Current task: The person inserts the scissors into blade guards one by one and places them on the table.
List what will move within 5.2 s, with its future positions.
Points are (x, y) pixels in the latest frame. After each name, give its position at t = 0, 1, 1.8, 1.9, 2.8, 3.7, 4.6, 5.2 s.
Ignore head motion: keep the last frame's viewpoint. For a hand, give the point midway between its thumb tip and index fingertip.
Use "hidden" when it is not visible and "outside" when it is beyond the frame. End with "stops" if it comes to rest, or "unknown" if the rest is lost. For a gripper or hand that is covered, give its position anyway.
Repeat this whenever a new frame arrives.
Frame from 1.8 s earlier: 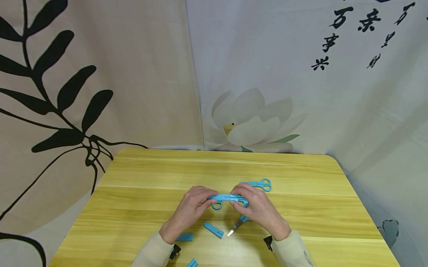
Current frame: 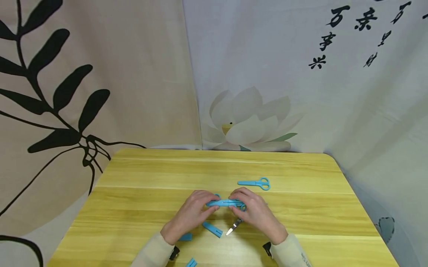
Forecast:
blue-handled scissors: (231, 203) (269, 193) (272, 193) (271, 194) (259, 197) stops
blue plastic blade guard: (217, 203) (256, 191) (259, 192) (258, 193) (247, 197) stops
left hand: (216, 204) (195, 195) unknown
right hand: (225, 204) (265, 193) (267, 193) (265, 194) (255, 198) (253, 199) (251, 204) (242, 216)

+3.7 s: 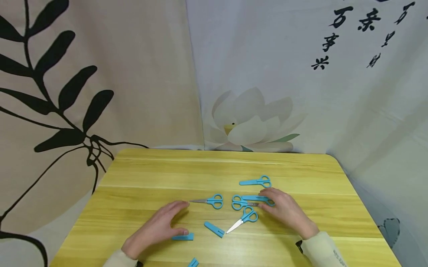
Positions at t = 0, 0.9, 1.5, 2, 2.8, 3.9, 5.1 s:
blue-handled scissors: (241, 220) (241, 220) (241, 221) (241, 222) (239, 222) (244, 212) (238, 207)
blue plastic blade guard: (183, 237) (183, 236) (182, 235) (181, 234) (182, 234) (194, 214) (203, 205)
left hand: (186, 217) (184, 236) (182, 235) (183, 235) (182, 235) (193, 215) (202, 206)
right hand: (255, 200) (254, 205) (244, 216) (242, 224) (236, 225) (242, 213) (235, 209)

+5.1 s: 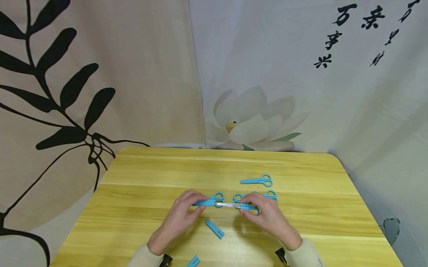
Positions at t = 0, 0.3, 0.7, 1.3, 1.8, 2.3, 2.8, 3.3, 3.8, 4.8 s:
blue plastic blade guard: (204, 203) (205, 203) (207, 203) (208, 203) (209, 203) (211, 203) (213, 203) stops
left hand: (203, 204) (204, 204) (206, 205) (207, 204) (208, 204) (209, 204) (212, 204) stops
right hand: (236, 208) (235, 208) (234, 207) (232, 206) (230, 206) (229, 205) (228, 205) stops

